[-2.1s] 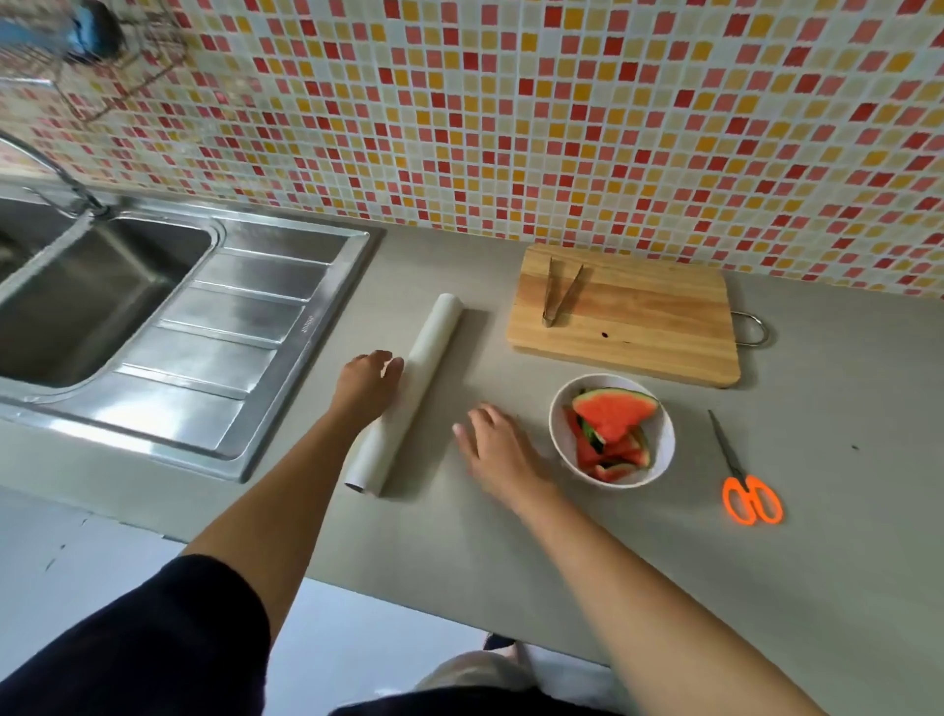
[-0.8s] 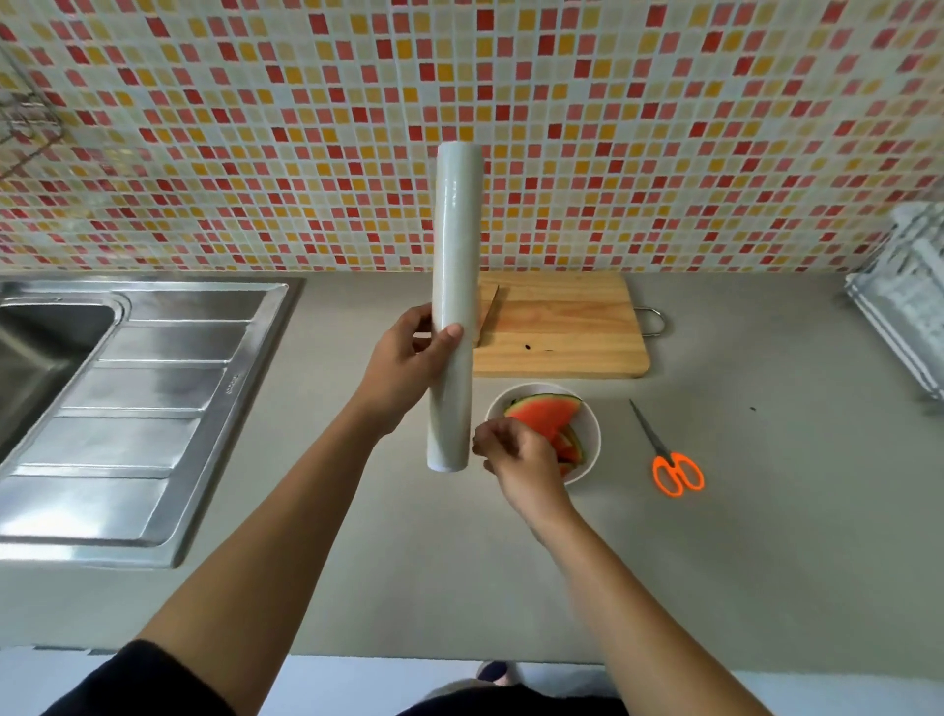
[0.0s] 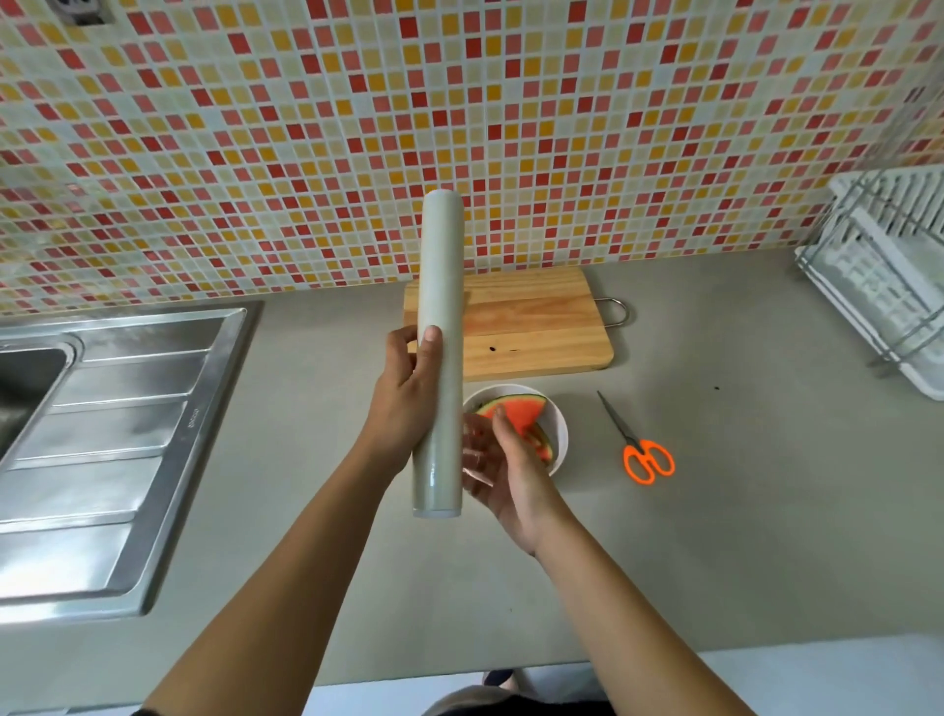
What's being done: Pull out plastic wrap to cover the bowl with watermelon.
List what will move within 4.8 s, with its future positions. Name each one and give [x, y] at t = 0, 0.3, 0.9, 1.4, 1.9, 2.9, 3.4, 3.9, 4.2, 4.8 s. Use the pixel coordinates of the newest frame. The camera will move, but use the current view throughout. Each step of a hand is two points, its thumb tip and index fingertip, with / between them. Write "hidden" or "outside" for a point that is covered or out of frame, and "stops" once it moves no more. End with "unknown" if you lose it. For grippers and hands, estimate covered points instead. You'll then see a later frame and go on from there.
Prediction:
roll of plastic wrap: [440, 351] [438, 375] [444, 384] [460, 401] [469, 411] [455, 412] [458, 421] [467, 435] [462, 442] [452, 437]
left hand: [430, 327]/[429, 334] [420, 350]/[429, 355] [422, 368]/[434, 369] [440, 389]/[453, 384] [452, 403]/[462, 394] [440, 410]/[459, 400] [451, 422]/[459, 402] [456, 434]/[464, 415] [456, 433]/[461, 417] [458, 418]/[455, 407]
right hand: [487, 403]/[457, 417] [477, 376]/[470, 390] [481, 399]/[480, 399] [489, 363]/[480, 374] [492, 347]/[491, 356] [475, 314]/[480, 328] [491, 309]/[489, 313] [491, 308]/[505, 331] [501, 303]/[508, 320] [507, 350]/[468, 370]

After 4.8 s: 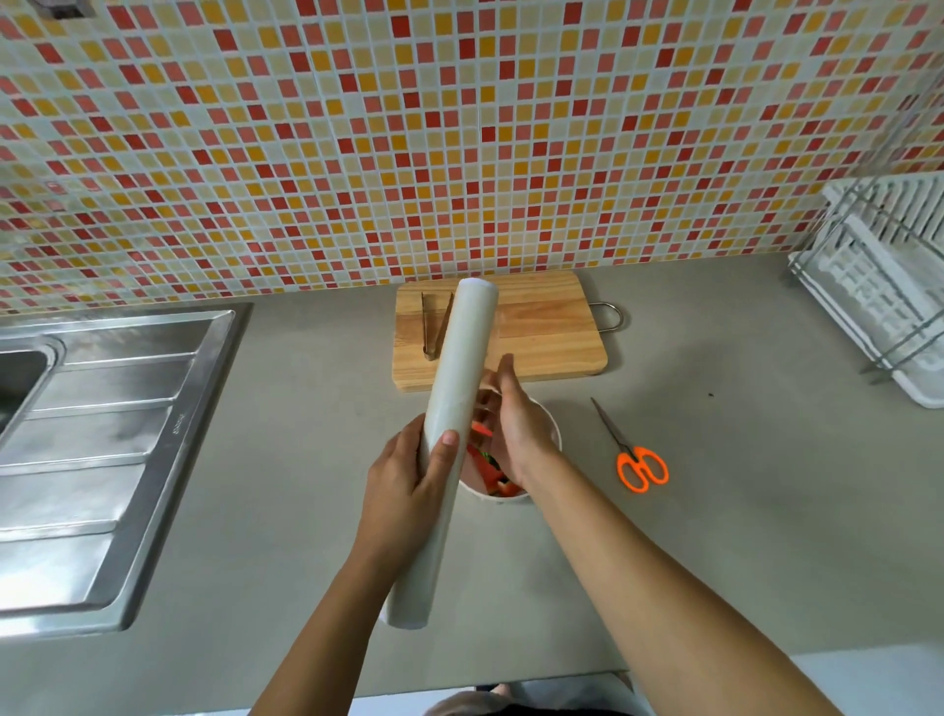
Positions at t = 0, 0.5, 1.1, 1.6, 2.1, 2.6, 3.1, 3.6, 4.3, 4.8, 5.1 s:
roll of plastic wrap: [443, 449] [440, 439] [436, 440] [395, 406] [408, 388] [398, 363] [398, 368] [403, 380] [483, 427] [514, 439] [507, 447]
left hand: [448, 429]/[446, 417] [452, 425]/[428, 407] [446, 418]/[437, 423] [402, 381]/[403, 389] [408, 368]/[415, 384] [404, 349]/[402, 365] [417, 346]/[391, 342] [421, 360]/[387, 349] [498, 391]/[475, 413] [522, 401]/[510, 416] [520, 410]/[485, 423]
right hand: [500, 357]/[460, 378] [509, 383]/[490, 399] [529, 383]/[505, 390] [433, 429]/[418, 427] [422, 443]/[422, 448] [405, 471]/[416, 464] [478, 400]/[450, 417] [455, 351]/[432, 368] [564, 386]/[547, 395] [585, 416]/[572, 431] [587, 417]/[577, 431]

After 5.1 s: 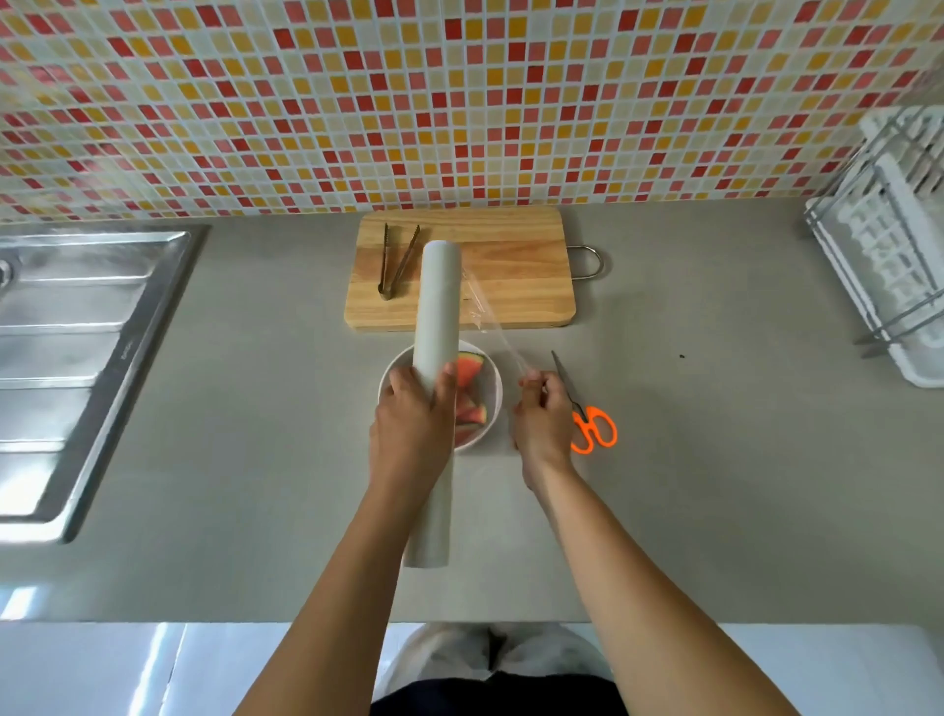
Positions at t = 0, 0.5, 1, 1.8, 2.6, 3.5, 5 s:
roll of plastic wrap: [434, 402] [443, 379] [425, 409] [421, 408] [417, 395] stops
left hand: [447, 364]/[416, 374] [455, 349]/[436, 364] [434, 378]/[404, 385] [428, 381]/[399, 383] [424, 376]/[405, 374] [415, 372]/[404, 369] [417, 373]/[413, 368]
right hand: [533, 374]/[519, 388] [530, 368]/[515, 381] [513, 391]/[502, 408] [493, 452]/[481, 458] [422, 480]/[414, 483] [419, 505]/[414, 514] [435, 468]/[422, 459]

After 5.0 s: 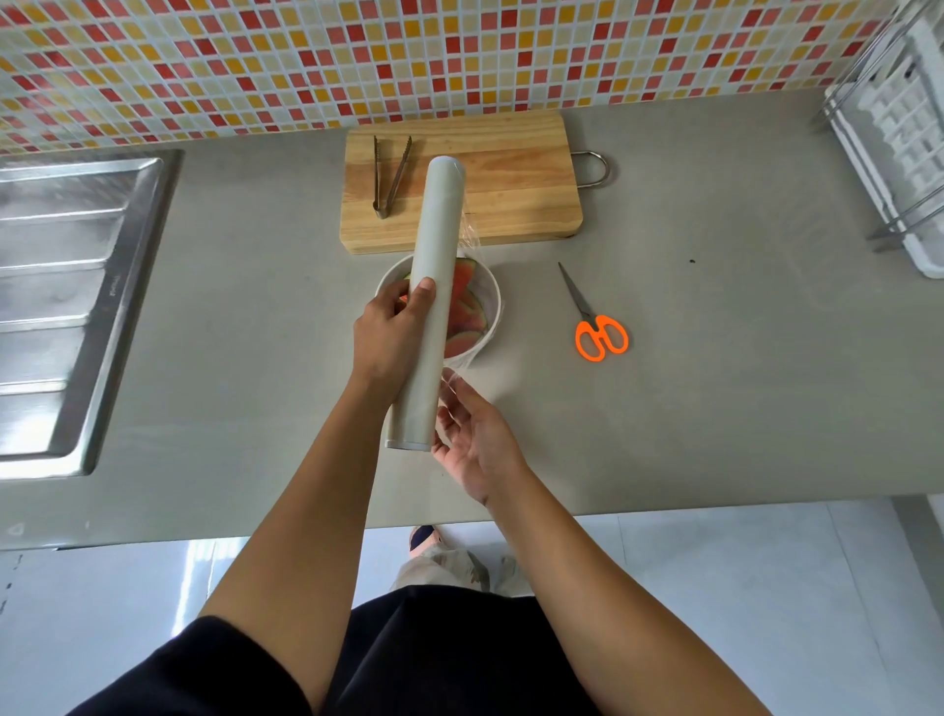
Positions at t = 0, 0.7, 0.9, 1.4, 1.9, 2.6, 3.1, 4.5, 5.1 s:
roll of plastic wrap: [428, 301] [429, 301] [430, 299] [434, 298] [425, 290] [407, 286] [398, 287] [346, 313] [341, 316]
left hand: [425, 280]/[419, 279] [425, 282]/[422, 282] [426, 281]/[422, 281] [429, 275]/[424, 273] [431, 268]/[405, 262] [427, 265]/[392, 281] [414, 274]/[377, 287] [344, 289]/[341, 306] [341, 298]/[338, 317]
right hand: [448, 377]/[435, 370] [479, 366]/[442, 387] [480, 367]/[443, 392] [444, 412]/[447, 406] [456, 410]/[448, 399] [459, 394]/[455, 402] [476, 391]/[472, 398] [515, 365]/[501, 380] [523, 312]/[508, 330]

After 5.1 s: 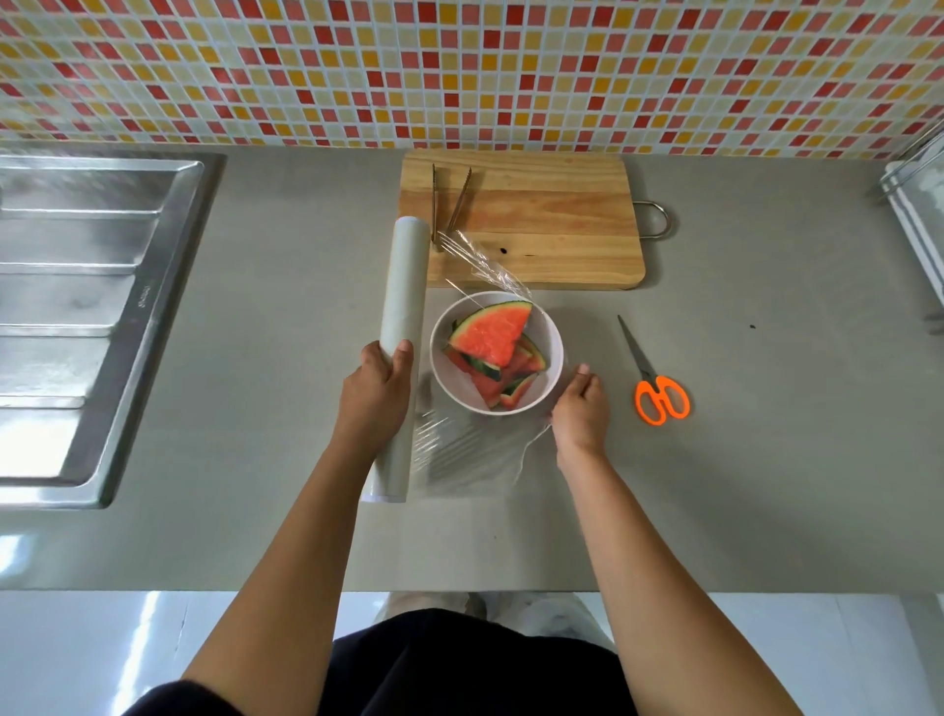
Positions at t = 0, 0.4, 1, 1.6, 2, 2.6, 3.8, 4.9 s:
left hand: [403, 341]/[392, 356] [402, 341]/[382, 354] [400, 342]/[385, 350] [404, 346]/[389, 353] [404, 346]/[388, 353] [404, 347]/[381, 356] [385, 354]/[383, 380] [380, 369]/[387, 385]
right hand: [584, 367]/[563, 382] [592, 304]/[569, 295] [518, 265]/[513, 266] [533, 294]/[538, 294] [592, 261]/[567, 273] [531, 279]/[506, 299] [542, 291]/[528, 295] [651, 388]/[668, 377]

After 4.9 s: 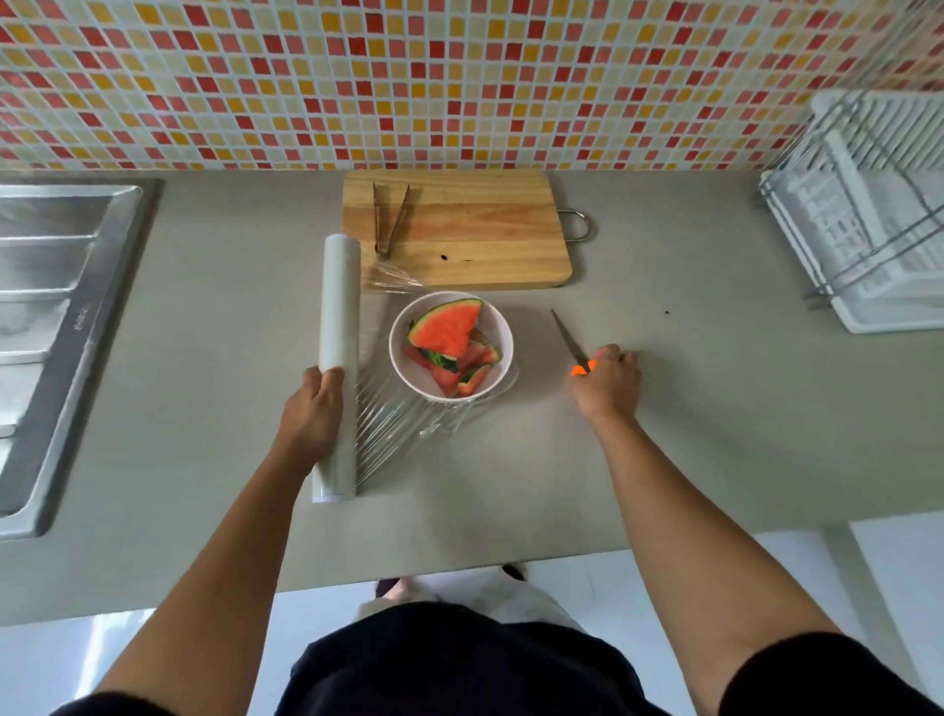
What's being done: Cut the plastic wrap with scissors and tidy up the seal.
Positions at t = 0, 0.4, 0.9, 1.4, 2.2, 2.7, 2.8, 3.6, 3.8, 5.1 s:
orange-handled scissors: [584, 360] [584, 354] [454, 377] [381, 505] [357, 589] [353, 551] [352, 558] [340, 557] [342, 550] [336, 544]
left hand: [332, 369]/[340, 386] [340, 374]/[341, 389] [359, 379]/[328, 377] [354, 374]/[330, 374] [353, 373]/[329, 374] [330, 359]/[330, 377] stops
right hand: [585, 370]/[599, 360] [588, 379]/[596, 352] [439, 393]/[450, 365] [366, 511]/[381, 485] [344, 586]/[350, 576] [345, 554]/[347, 544] [343, 557]/[348, 549] [326, 553]/[337, 549] [329, 547]/[338, 546] [320, 534]/[339, 535]

